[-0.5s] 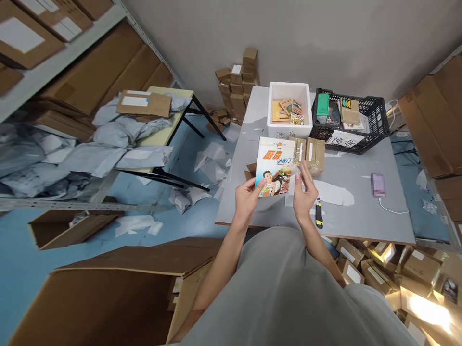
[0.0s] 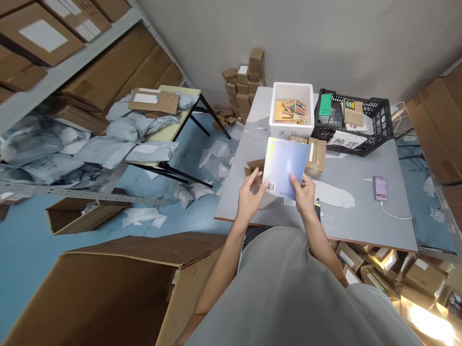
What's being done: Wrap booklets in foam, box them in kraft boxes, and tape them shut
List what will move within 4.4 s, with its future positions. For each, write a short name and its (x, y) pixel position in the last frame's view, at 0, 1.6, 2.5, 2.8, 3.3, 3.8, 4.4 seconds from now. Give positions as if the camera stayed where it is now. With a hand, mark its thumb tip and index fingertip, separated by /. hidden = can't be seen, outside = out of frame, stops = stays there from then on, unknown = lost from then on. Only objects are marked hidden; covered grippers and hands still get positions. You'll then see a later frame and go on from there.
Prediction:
booklet with colorful front and blue back cover: (285, 168) (295, 179) (259, 167) (274, 169) (268, 180) (273, 188) (267, 181)
left hand: (269, 182)/(265, 170) (285, 195)/(289, 189) unknown
right hand: (291, 174)/(289, 178) (284, 171)/(277, 171) (261, 190)/(263, 188) (282, 175)/(285, 172) (278, 179)/(279, 177) (276, 192)/(278, 190) (283, 178)/(286, 180)

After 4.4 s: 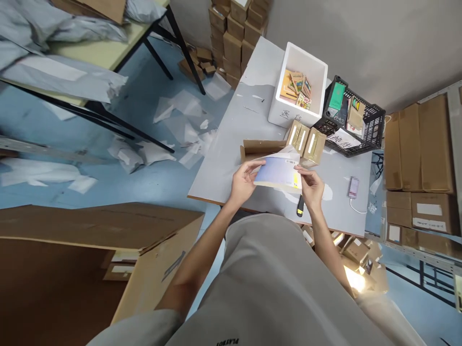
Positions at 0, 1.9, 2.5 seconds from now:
booklet with colorful front and blue back cover: (278, 172) (295, 170) (289, 162)
left hand: (267, 176)/(263, 167) (298, 188)/(300, 172) (292, 180)/(287, 182)
right hand: (298, 174)/(298, 175) (288, 176)/(283, 174) (283, 185)/(277, 180)

